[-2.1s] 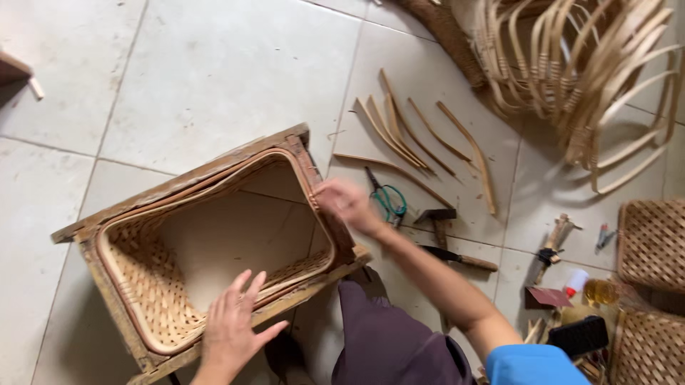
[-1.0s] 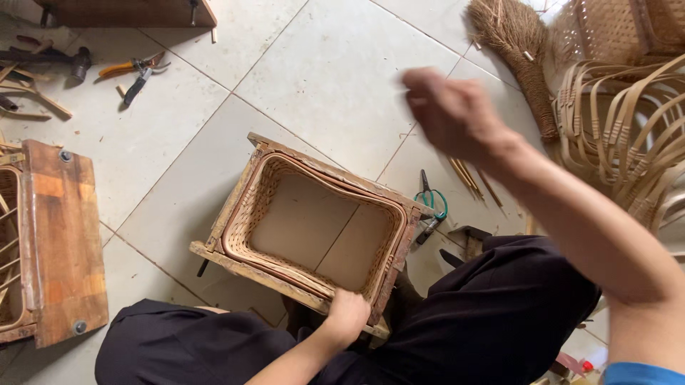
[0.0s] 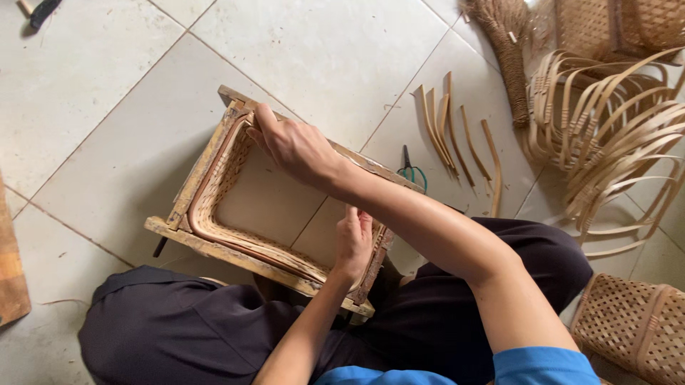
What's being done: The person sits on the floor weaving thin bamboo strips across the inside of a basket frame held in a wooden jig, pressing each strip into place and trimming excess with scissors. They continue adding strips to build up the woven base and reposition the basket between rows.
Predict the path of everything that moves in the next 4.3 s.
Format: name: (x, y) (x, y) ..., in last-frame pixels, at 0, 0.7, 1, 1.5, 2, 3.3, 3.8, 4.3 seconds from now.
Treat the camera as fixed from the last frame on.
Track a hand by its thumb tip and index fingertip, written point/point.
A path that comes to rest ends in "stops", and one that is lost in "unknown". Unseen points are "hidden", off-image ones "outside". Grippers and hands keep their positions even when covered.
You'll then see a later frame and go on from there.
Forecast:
long curved bamboo strip: (453, 134) (453, 134) (453, 134) (445, 134) (439, 134) (337, 224) hidden hidden
left hand: (368, 208)/(363, 193) (358, 207)/(360, 209) (357, 205)/(358, 202) (345, 186)/(343, 196) (329, 266)/(325, 254) (341, 230)/(336, 214) (334, 228)/(332, 223) (341, 230)/(344, 232)
right hand: (255, 129)/(265, 127) (266, 146)/(268, 141) (268, 145)/(267, 140) (383, 120)/(380, 107) (455, 180)/(462, 174) (234, 139)/(247, 132) (237, 164)/(237, 150) (251, 181)/(249, 170)

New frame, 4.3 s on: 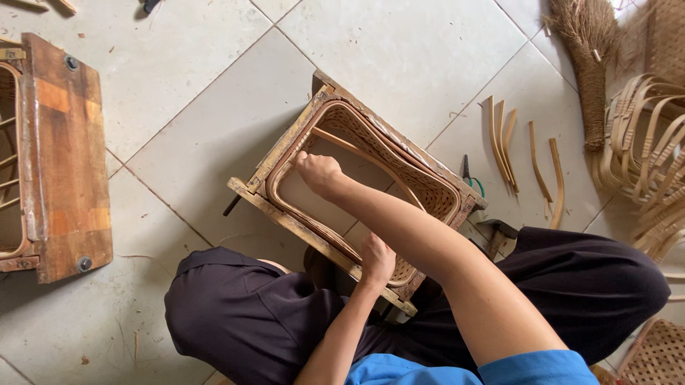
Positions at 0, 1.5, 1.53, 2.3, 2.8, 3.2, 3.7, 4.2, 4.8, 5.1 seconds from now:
woven basket in wooden jig: (361, 196) (361, 196) (361, 196) (350, 127) (324, 139) (333, 150) (342, 149) (352, 148) (348, 155) (359, 157)
wooden-handled hammer: (497, 238) (497, 238) (497, 238) (490, 250) (485, 257) (518, 237) (542, 201) (459, 225) (523, 219) (527, 204)
left hand: (390, 231)/(391, 233) (360, 214)/(361, 194) (347, 227)/(345, 207) (347, 201)/(360, 165) (329, 222)/(337, 189) (348, 233)/(354, 197) (352, 234)/(360, 199) (360, 234)/(365, 204) (355, 246)/(358, 213) (362, 250)/(367, 216)
right hand: (309, 171)/(309, 161) (378, 291)/(371, 264) (379, 288)/(372, 261) (615, 227)/(645, 205) (460, 244)/(480, 243) (488, 229)/(496, 225) (478, 228)/(481, 221) (426, 251)/(424, 234) (479, 238)/(494, 236) (487, 182)/(497, 177)

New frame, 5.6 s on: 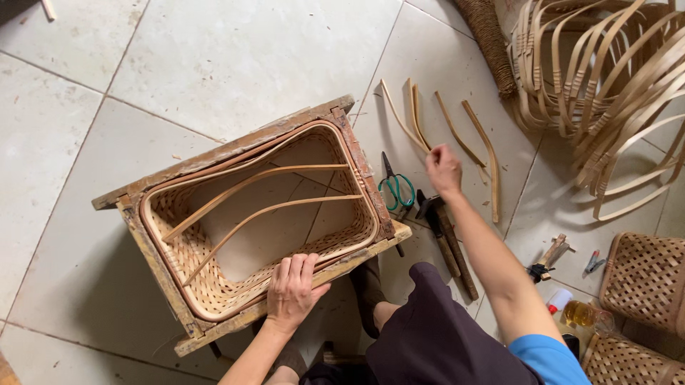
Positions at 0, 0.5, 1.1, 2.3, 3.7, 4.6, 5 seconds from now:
short curved bamboo strip: (405, 128) (340, 109) (328, 212) (341, 205) (330, 189) stops
short curved bamboo strip: (414, 118) (414, 118) (414, 118) (414, 118) (423, 132) (401, 149) (305, 227)
left hand: (326, 286)/(313, 254) (329, 285)/(319, 257) (317, 271)/(318, 259) (274, 153)/(270, 149) (309, 297)/(298, 269) (315, 293)/(300, 270) (316, 292)/(299, 273)
right hand: (425, 149)/(430, 149) (349, 115)/(338, 113) (306, 121)/(299, 137) (307, 149)/(311, 149) (429, 166)/(446, 154) (382, 108)/(375, 94) (264, 138)/(258, 144)

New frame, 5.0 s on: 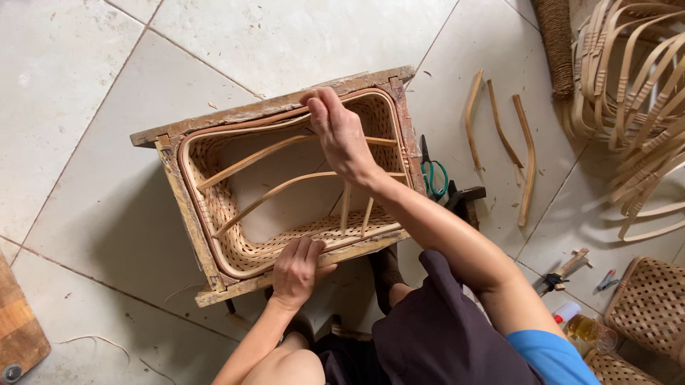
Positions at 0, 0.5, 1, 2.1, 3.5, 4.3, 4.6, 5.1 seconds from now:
short curved bamboo strip: (347, 198) (341, 193) (346, 190) (339, 181) (339, 181) (339, 181) (339, 181) (341, 211)
short curved bamboo strip: (469, 120) (469, 120) (469, 120) (469, 120) (361, 220) (313, 217) (308, 118) (378, 168)
left hand: (333, 265)/(320, 244) (340, 261)/(317, 243) (297, 120)/(293, 112) (261, 128)/(260, 121) (316, 282)/(304, 259) (318, 279)/(305, 258) (327, 261)/(303, 236) (276, 136)/(277, 129)
right hand: (314, 97)/(303, 104) (323, 109)/(320, 124) (318, 123)/(326, 123) (282, 121)/(279, 91) (321, 124)/(303, 104) (272, 134)/(279, 140) (305, 124)/(319, 129) (302, 140)/(318, 145)

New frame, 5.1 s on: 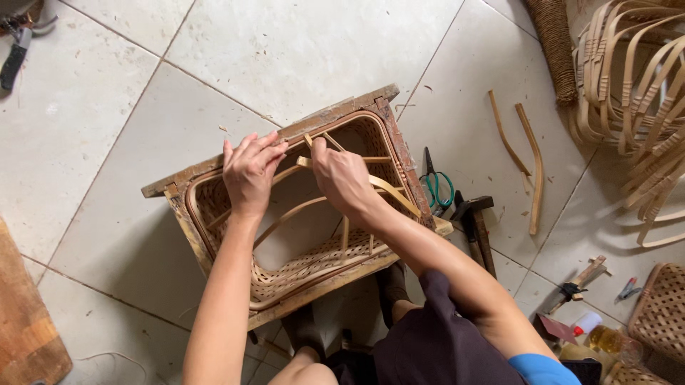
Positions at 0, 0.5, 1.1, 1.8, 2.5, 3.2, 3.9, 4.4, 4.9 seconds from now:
short curved bamboo strip: (371, 241) (372, 213) (464, 219) (476, 199) (494, 169) (494, 169) (494, 169) hidden hidden
short curved bamboo strip: (346, 225) (412, 184) hidden hidden (487, 168) hidden hidden hidden hidden
short curved bamboo strip: (377, 182) (397, 161) (449, 159) (509, 158) (493, 105) stops
green-handled scissors: (433, 182) (433, 182) (433, 182) (433, 182) (432, 179) (370, 119) (362, 127) (358, 129) (356, 130)
left hand: (282, 153)/(283, 147) (282, 155)/(281, 143) (273, 163)/(273, 157) (281, 165)/(275, 155) (285, 182)/(281, 160) (290, 187)/(286, 164) (291, 191)/(290, 167) (289, 191)/(288, 165) (285, 193)/(285, 166)
right hand: (307, 156)/(323, 160) (333, 139)/(336, 133) (437, 114)/(449, 123) (453, 157)/(456, 135) (426, 190)/(433, 184) (366, 135)/(370, 99) (357, 113)/(362, 108) (353, 136)/(356, 111) (349, 120)/(361, 116)

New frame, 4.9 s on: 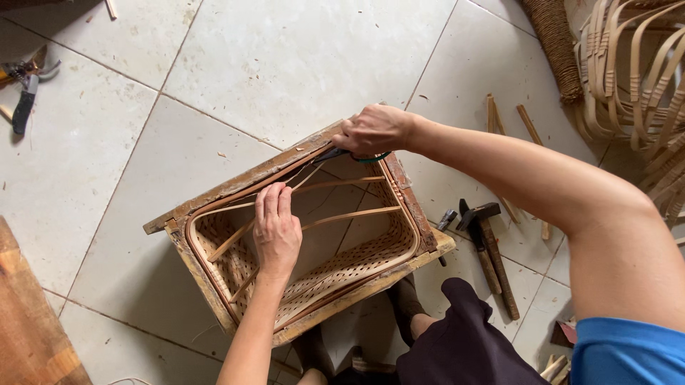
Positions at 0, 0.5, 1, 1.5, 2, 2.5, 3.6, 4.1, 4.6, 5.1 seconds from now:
green-handled scissors: (351, 151) (337, 153) (334, 157) (324, 163) (325, 165) (317, 170) (312, 172) (308, 175) (317, 173) (307, 176)
left hand: (288, 214)/(285, 188) (289, 213)/(288, 187) (290, 215)/(287, 188) (290, 214)/(288, 189) (290, 218)/(291, 191) (296, 218)/(293, 194) (298, 223)/(294, 202) (304, 226)/(301, 208) (310, 229)/(305, 212) (316, 232)/(306, 216)
right hand: (347, 136)/(358, 131) (344, 159)/(337, 132) (332, 148)/(337, 135) (320, 149)/(322, 142) (334, 177)/(328, 143) (316, 165)/(317, 150) (310, 169)/(307, 152) (309, 173)/(303, 152) (324, 181)/(320, 143) (318, 184)/(306, 149)

